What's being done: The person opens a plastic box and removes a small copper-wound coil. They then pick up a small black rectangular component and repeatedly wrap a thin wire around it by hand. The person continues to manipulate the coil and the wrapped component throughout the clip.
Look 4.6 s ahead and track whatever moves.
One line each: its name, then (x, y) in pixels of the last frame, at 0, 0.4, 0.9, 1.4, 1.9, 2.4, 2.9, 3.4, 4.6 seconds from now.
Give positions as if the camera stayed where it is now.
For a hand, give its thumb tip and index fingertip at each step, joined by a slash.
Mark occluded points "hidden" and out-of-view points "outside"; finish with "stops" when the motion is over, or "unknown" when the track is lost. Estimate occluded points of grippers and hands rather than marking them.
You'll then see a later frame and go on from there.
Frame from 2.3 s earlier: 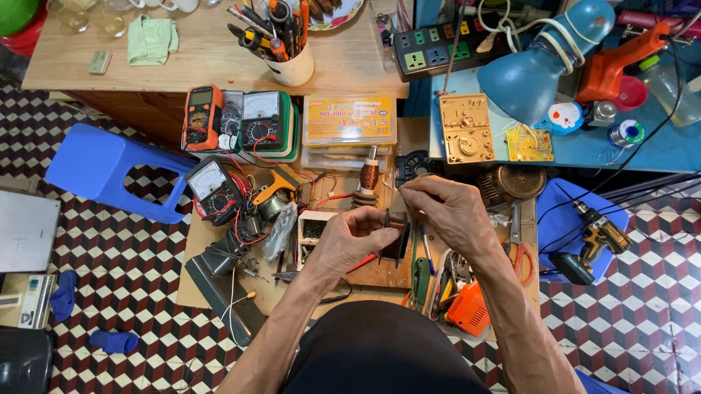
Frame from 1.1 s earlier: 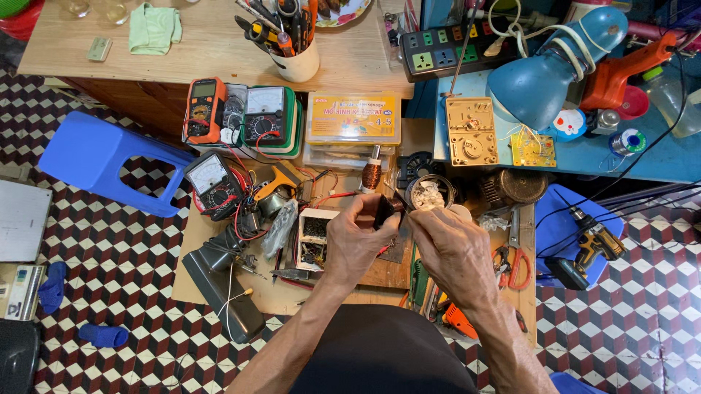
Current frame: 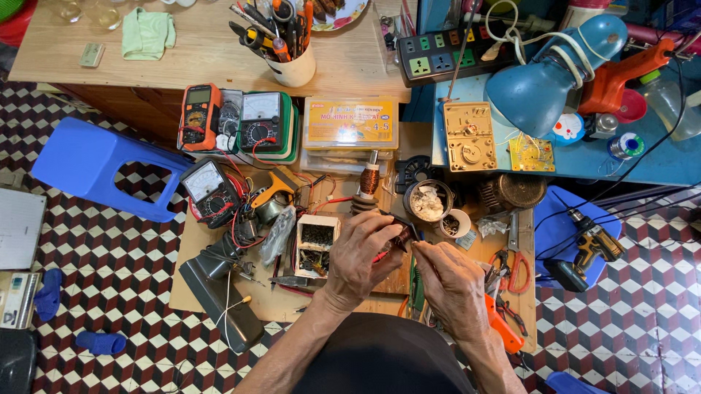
small black bobbin with copper winding: (399, 235) (395, 227) (394, 218) (394, 229) (391, 220) (395, 221) (394, 222) (400, 253) (385, 239)
left hand: (405, 250)/(396, 227) (408, 245)/(391, 215) (398, 227)/(384, 212) (394, 220)/(387, 216) (389, 207)/(382, 207) (389, 208)/(388, 212) (387, 205)/(394, 212) (396, 239)/(401, 241) (394, 257)/(388, 240)
right hand: (416, 254)/(417, 245) (418, 248)/(417, 240) (415, 246)/(415, 239) (414, 247)/(411, 244) (411, 250)/(411, 248) (411, 251)/(410, 249) (408, 253)/(405, 251) (410, 223)/(406, 218) (426, 255)/(425, 253)

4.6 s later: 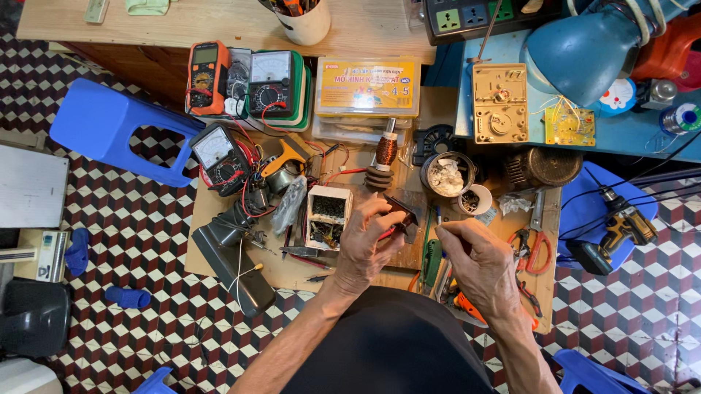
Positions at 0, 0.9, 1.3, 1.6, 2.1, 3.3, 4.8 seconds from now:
small black bobbin with copper winding: (399, 214) (407, 219) (408, 216) (412, 219) (406, 207) (452, 141) (434, 181)
left hand: (407, 233)/(402, 215) (411, 233)/(401, 211) (417, 224)/(404, 206) (418, 224)/(405, 210) (407, 201)/(398, 194) (446, 129)/(449, 122) (428, 174)/(434, 162)
right hand: (442, 233)/(441, 230) (438, 239)/(436, 237) (430, 237)/(428, 235) (427, 236)/(425, 234) (420, 236)/(417, 233) (450, 185)/(447, 179) (440, 172)/(430, 170)

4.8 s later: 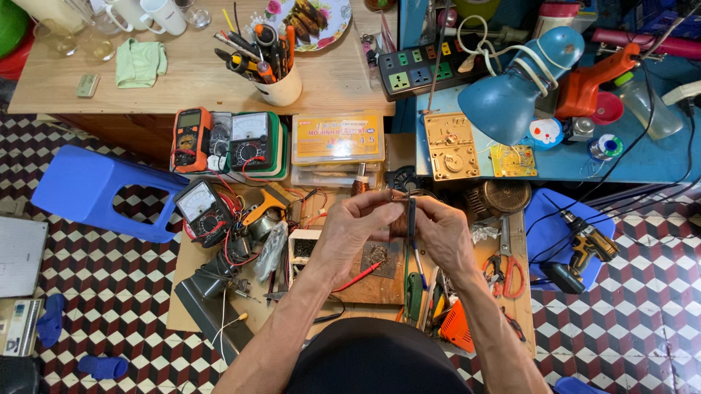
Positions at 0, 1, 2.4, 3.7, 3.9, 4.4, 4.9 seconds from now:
small black bobbin with copper winding: (403, 217) (383, 247) (375, 200) (386, 197) (388, 198) (374, 250) (377, 282)
left hand: (395, 211)/(400, 199) (381, 247)/(382, 232) (379, 200)/(374, 188) (384, 185)/(387, 179) (383, 188)/(388, 181) (368, 241)/(377, 235) (372, 271)/(383, 265)
right hand: (409, 208)/(400, 206) (394, 222)/(390, 214) (391, 240)/(394, 237) (389, 234)/(390, 231) (390, 234)/(390, 231) (380, 230)/(378, 219) (390, 253)/(387, 239)

